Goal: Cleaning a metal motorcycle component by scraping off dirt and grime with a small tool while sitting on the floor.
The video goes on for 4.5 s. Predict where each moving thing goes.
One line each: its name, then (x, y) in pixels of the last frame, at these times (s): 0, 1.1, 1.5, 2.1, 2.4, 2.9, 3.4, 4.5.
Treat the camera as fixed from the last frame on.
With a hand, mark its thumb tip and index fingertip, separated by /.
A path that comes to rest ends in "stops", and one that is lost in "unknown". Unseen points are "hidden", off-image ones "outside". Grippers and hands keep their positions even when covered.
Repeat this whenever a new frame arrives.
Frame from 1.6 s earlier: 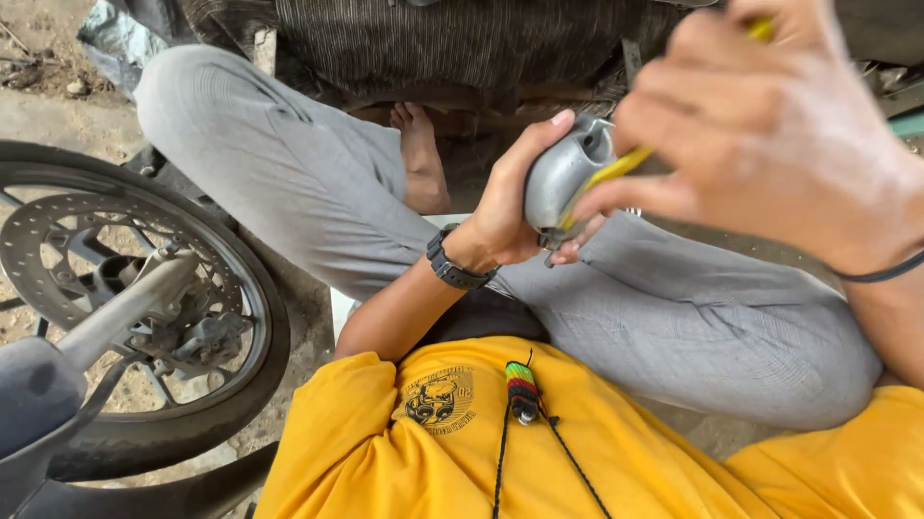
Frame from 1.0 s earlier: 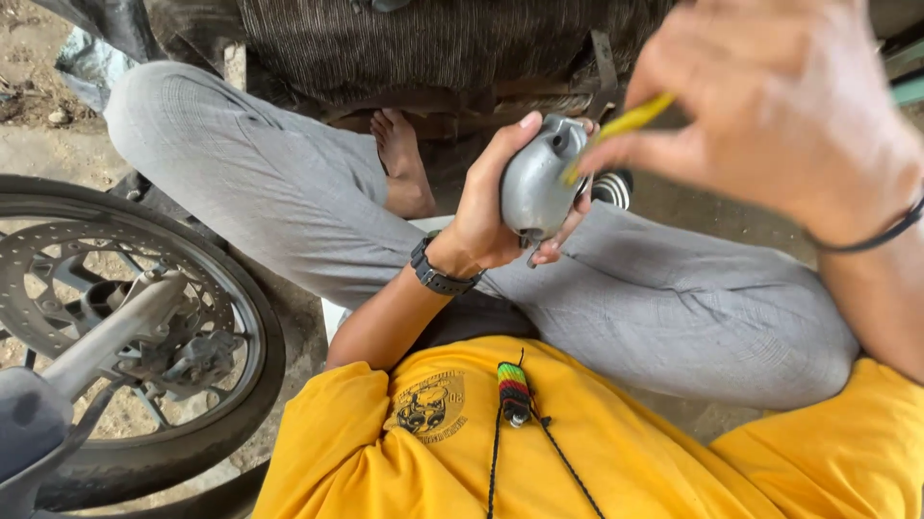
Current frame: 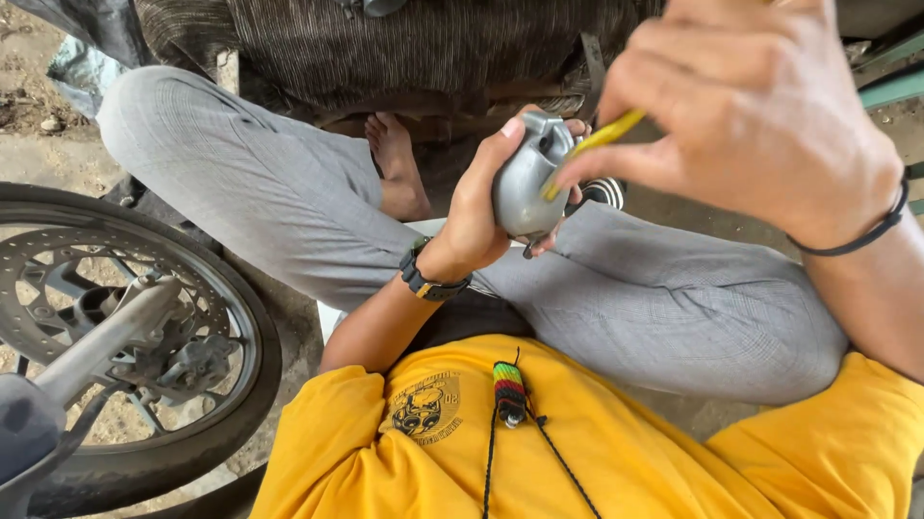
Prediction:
rounded silver metal housing: (533, 179) (515, 165) (520, 162) (525, 174) (522, 166) (523, 175) (516, 174) (505, 172)
yellow utility knife: (657, 104) (658, 111) (638, 114) (655, 92) (653, 93) (668, 86) (666, 112) (624, 179)
left hand: (510, 122)/(582, 129) (473, 112)/(543, 109) (487, 107)/(567, 128) (502, 114)/(581, 129) (500, 107)/(574, 131) (497, 115)/(559, 174) (486, 115)/(555, 137) (471, 116)/(538, 129)
right hand: (545, 174)/(616, 124) (545, 176)/(617, 132) (537, 193)/(597, 141) (544, 167)/(616, 120) (552, 164)/(624, 118) (539, 183)/(583, 142) (570, 170)/(574, 168) (542, 206)/(571, 192)

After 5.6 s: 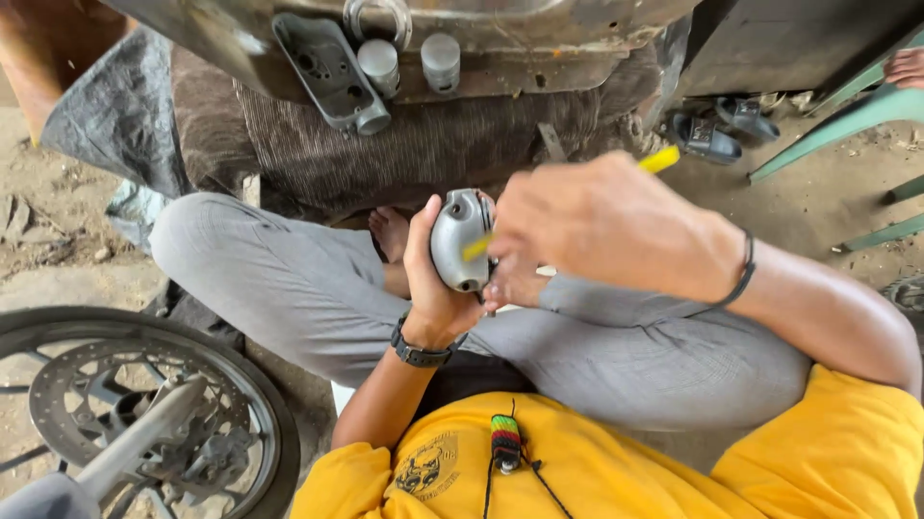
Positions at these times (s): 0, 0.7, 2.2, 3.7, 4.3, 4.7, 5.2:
rounded silver metal housing: (462, 239) (458, 239) (451, 234) (462, 242) (478, 252) stops
yellow utility knife: (570, 203) (568, 200) (559, 193) (539, 187) (576, 146) (540, 212) (569, 192)
left hand: (429, 201)/(485, 206) (426, 195)/(488, 200) (420, 189)/(481, 198) (444, 199)/(494, 234) (456, 202)/(510, 237) (459, 208)/(510, 252) (456, 205)/(510, 224)
right hand: (499, 251)/(523, 231) (505, 253)/(523, 238) (499, 242)/(519, 223) (497, 261)/(514, 240) (512, 252)/(543, 197) (497, 280)/(524, 232) (509, 269)/(546, 222)

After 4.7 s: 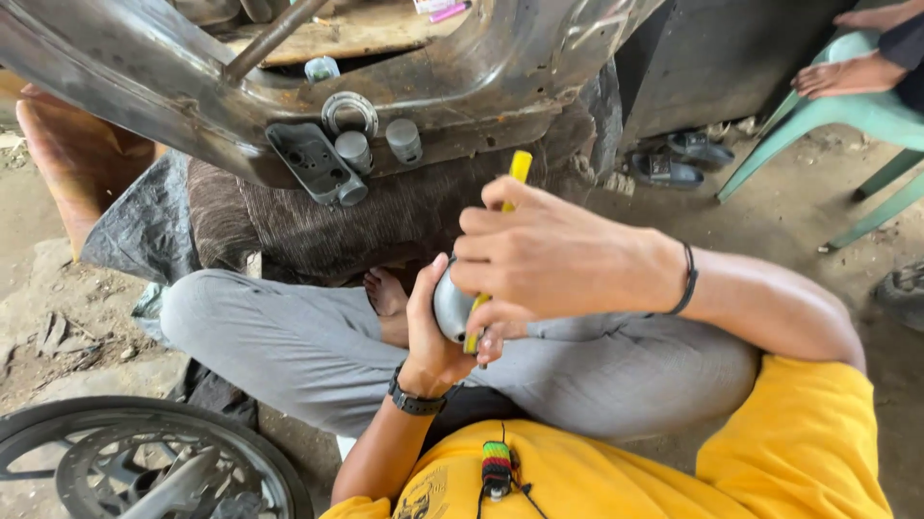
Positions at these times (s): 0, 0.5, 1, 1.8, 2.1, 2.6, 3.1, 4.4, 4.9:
yellow utility knife: (495, 254) (514, 233) (524, 219) (517, 214) (515, 216) (510, 221) (521, 213) (525, 220) (512, 244)
left hand: (434, 260)/(483, 292) (431, 258)/(481, 269) (434, 264)/(490, 291) (433, 259)/(489, 288) (431, 259)/(489, 292) (433, 265)/(480, 292) (440, 268)/(492, 303) (447, 262)/(500, 293) (452, 261)/(502, 297)
right hand: (466, 317)/(485, 273) (473, 305)/(500, 261) (479, 302)/(508, 253) (476, 299)/(499, 258) (472, 301)/(497, 260) (470, 310)/(503, 258) (476, 315)/(504, 259) (480, 317)/(506, 254) (480, 328)/(500, 267)

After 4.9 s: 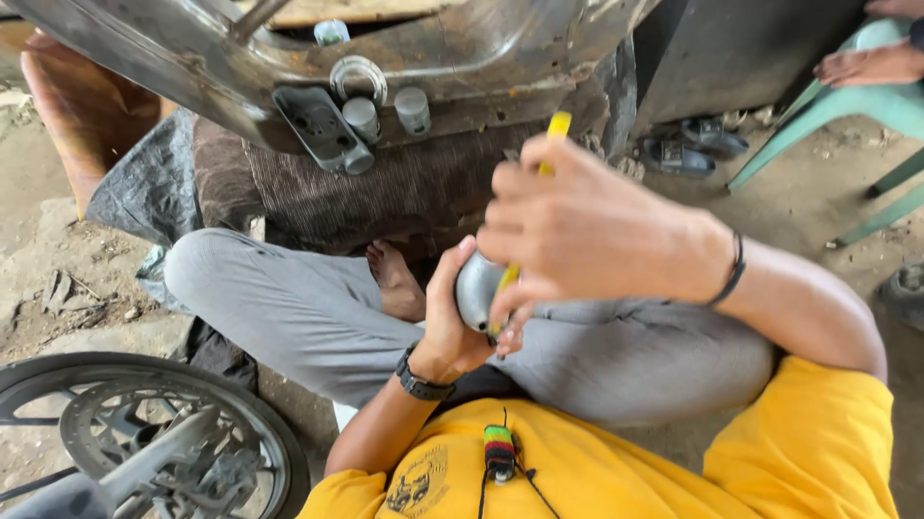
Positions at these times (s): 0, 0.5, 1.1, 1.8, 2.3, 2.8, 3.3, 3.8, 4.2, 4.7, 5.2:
yellow utility knife: (527, 225) (526, 240) (524, 240) (548, 190) (533, 203) (531, 224) (528, 246) (551, 190) (524, 236) (537, 213) (548, 192)
right hand: (489, 310)/(513, 249) (486, 313)/(509, 251) (486, 321)/(510, 257) (493, 293)/(529, 236) (489, 300)/(522, 241) (489, 313)/(523, 250) (487, 318)/(512, 255) (496, 290)/(532, 229) (482, 316)/(513, 251) (486, 300)/(520, 240) (494, 295)/(524, 237)

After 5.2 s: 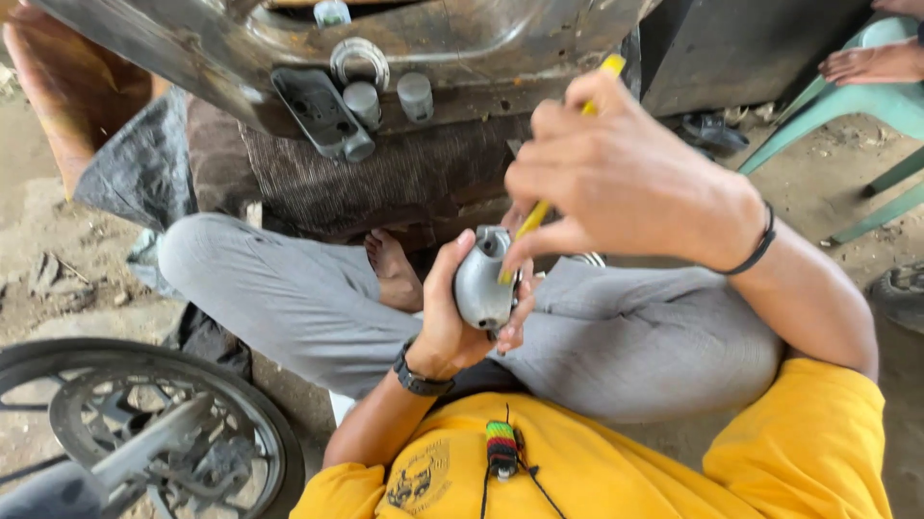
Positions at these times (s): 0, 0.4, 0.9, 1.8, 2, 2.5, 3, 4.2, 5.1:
yellow utility knife: (559, 172) (548, 213) (547, 177) (534, 219) (553, 171) (555, 182) (543, 211) (562, 181) (560, 177)
right hand: (499, 277)/(532, 218) (498, 300)/(530, 229) (491, 275)/(526, 216) (493, 294)/(525, 228) (495, 272)/(534, 213) (496, 286)/(529, 221) (494, 295)/(525, 235) (500, 283)/(540, 221) (499, 281)/(534, 221)

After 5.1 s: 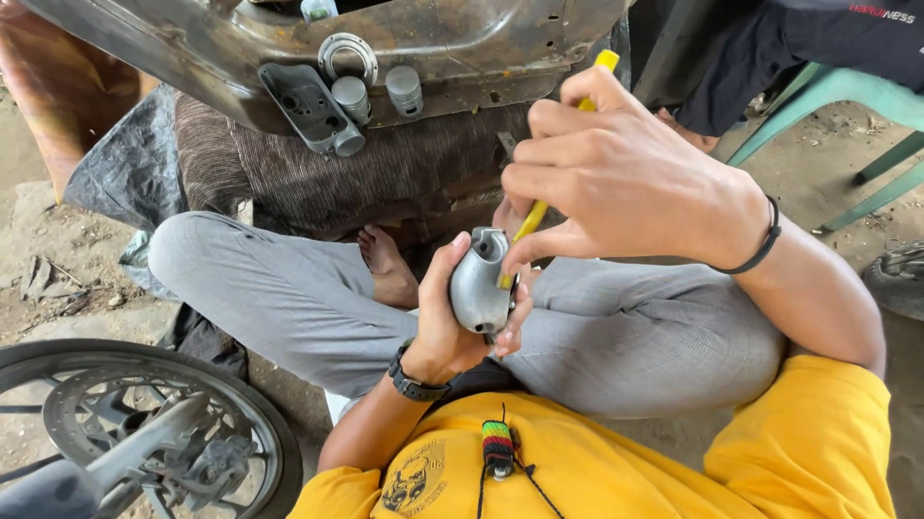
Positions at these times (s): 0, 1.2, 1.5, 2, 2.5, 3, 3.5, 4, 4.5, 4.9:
yellow utility knife: (556, 172) (524, 225) (533, 204) (540, 214) (536, 218) (554, 186) (558, 174) (538, 189) (533, 191) (547, 204)
right hand: (495, 279)/(530, 216) (490, 304)/(519, 240) (489, 299)/(514, 237) (490, 304)/(521, 235) (490, 298)/(525, 231) (496, 281)/(533, 218) (496, 280)/(531, 219) (490, 291)/(521, 228) stops

